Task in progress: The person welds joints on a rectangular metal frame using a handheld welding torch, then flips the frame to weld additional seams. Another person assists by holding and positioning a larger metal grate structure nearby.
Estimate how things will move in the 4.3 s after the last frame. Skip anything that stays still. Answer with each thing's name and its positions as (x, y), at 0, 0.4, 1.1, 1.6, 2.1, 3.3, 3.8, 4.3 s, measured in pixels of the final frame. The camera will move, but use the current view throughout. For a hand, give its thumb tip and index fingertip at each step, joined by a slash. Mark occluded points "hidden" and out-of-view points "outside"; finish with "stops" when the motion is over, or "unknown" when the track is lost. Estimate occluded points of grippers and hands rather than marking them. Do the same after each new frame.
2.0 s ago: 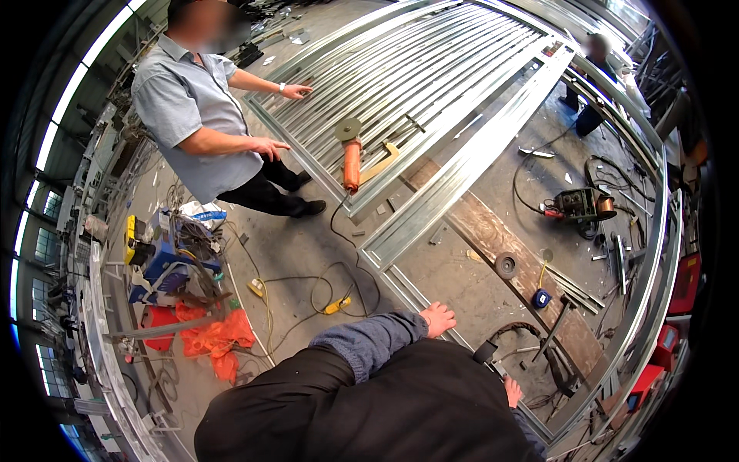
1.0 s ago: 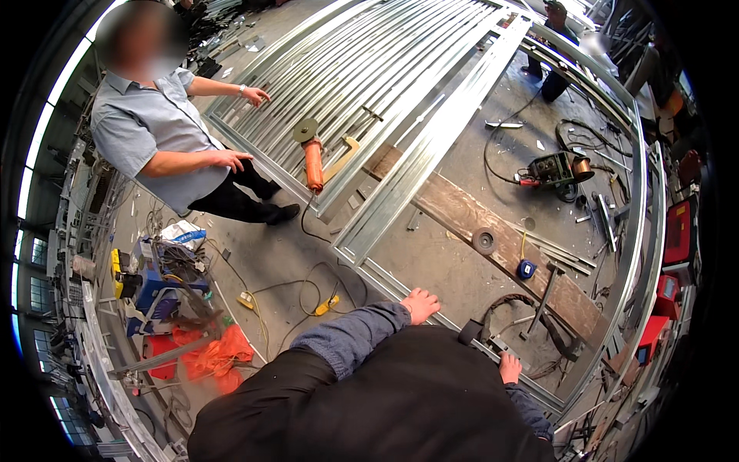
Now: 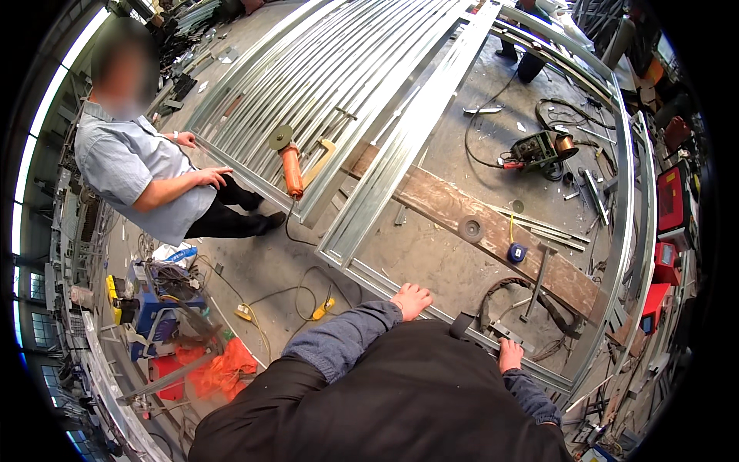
left hand: (414, 313)/(429, 301) (414, 314)/(429, 301) (417, 314)/(431, 301) (418, 314)/(432, 300) (410, 317)/(428, 302) (407, 306)/(415, 296) (407, 314)/(423, 300) (427, 283)/(426, 252)

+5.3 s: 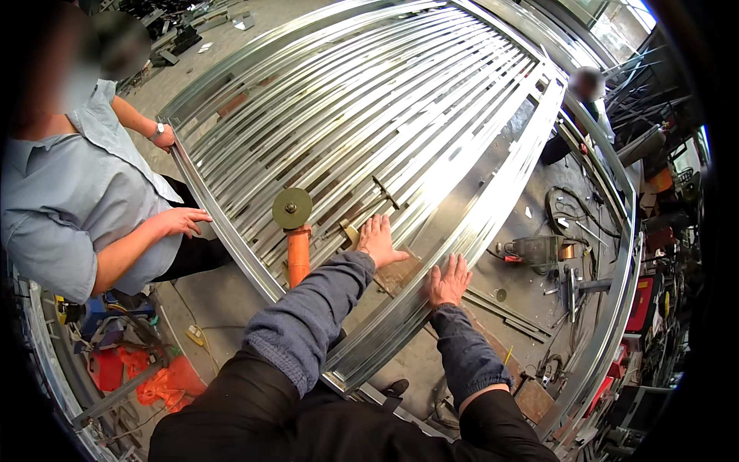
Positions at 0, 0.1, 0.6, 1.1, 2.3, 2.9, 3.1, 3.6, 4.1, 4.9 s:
left hand: (405, 255)/(382, 213) (406, 253)/(383, 216) (401, 243)/(385, 221) (406, 229)/(382, 211) (386, 271)/(392, 237) (377, 264)/(391, 233) stops

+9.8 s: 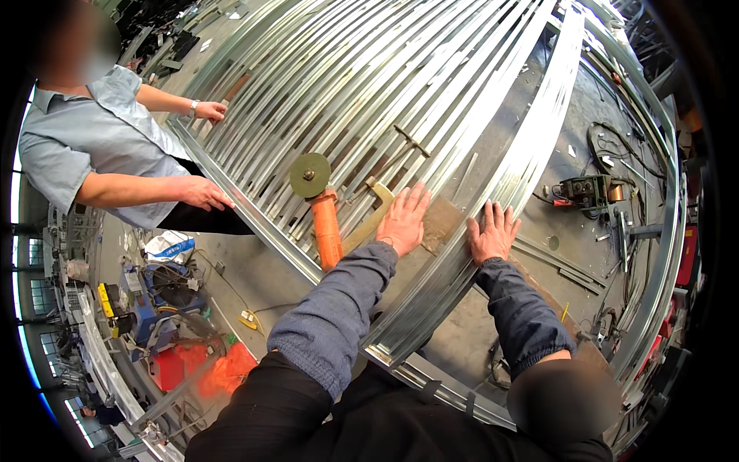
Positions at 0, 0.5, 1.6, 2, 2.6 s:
orange angle grinder: (323, 214) (322, 210) (341, 159) stops
left hand: (421, 222)/(428, 190) (345, 242)/(311, 219) (328, 194)/(319, 158) (378, 248)/(361, 225) (393, 257)/(368, 226)

